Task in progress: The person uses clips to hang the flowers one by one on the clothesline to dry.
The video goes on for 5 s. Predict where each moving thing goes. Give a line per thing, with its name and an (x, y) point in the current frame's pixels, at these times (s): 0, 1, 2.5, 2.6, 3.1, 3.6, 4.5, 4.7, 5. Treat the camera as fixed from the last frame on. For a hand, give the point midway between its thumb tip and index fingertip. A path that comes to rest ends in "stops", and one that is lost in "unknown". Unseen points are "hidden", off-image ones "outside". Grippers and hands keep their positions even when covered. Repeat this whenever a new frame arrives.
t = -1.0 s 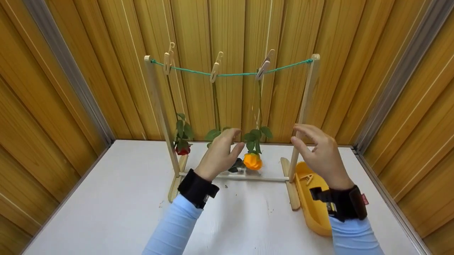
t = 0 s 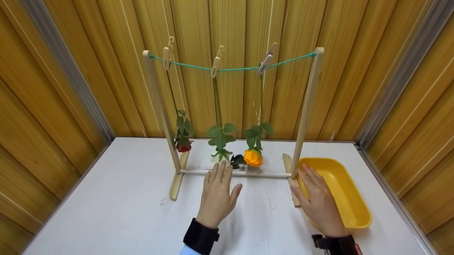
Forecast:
beige clip: (308, 173) (308, 173) (308, 173) (308, 173) (307, 173) (307, 173) (294, 172) (288, 178) (279, 186)
left hand: (239, 177) (248, 187) (302, 191) (303, 191) (295, 193) (284, 195) (265, 183) (264, 183) (267, 186)
right hand: (299, 179) (309, 180) (314, 180) (313, 180) (314, 180) (314, 179) (297, 174) (292, 178) (283, 184)

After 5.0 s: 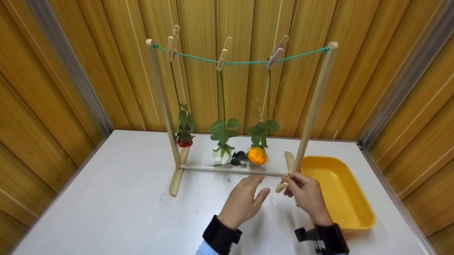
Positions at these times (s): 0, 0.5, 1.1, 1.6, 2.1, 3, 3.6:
beige clip: (284, 184) (271, 186) (272, 183) (279, 181) (283, 180) stops
blue rose: (242, 157) (242, 157) (242, 157) (242, 157) (242, 157) (243, 154) (263, 153)
left hand: (270, 184) (275, 195) (274, 196) (254, 184) (248, 173) (245, 172) (254, 174)
right hand: (287, 182) (273, 187) (274, 187) (281, 186) (285, 184) stops

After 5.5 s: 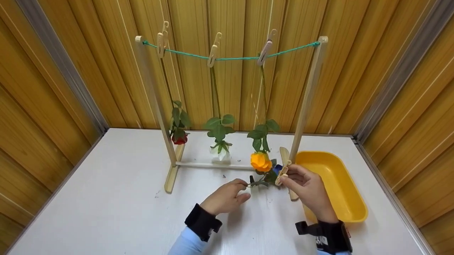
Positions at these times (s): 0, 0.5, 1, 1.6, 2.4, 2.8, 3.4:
blue rose: (267, 179) (266, 191) (264, 193) (264, 194) (263, 193) (259, 201) (259, 195)
left hand: (252, 195) (247, 208) (238, 207) (231, 205) (231, 196) (233, 185) (248, 167)

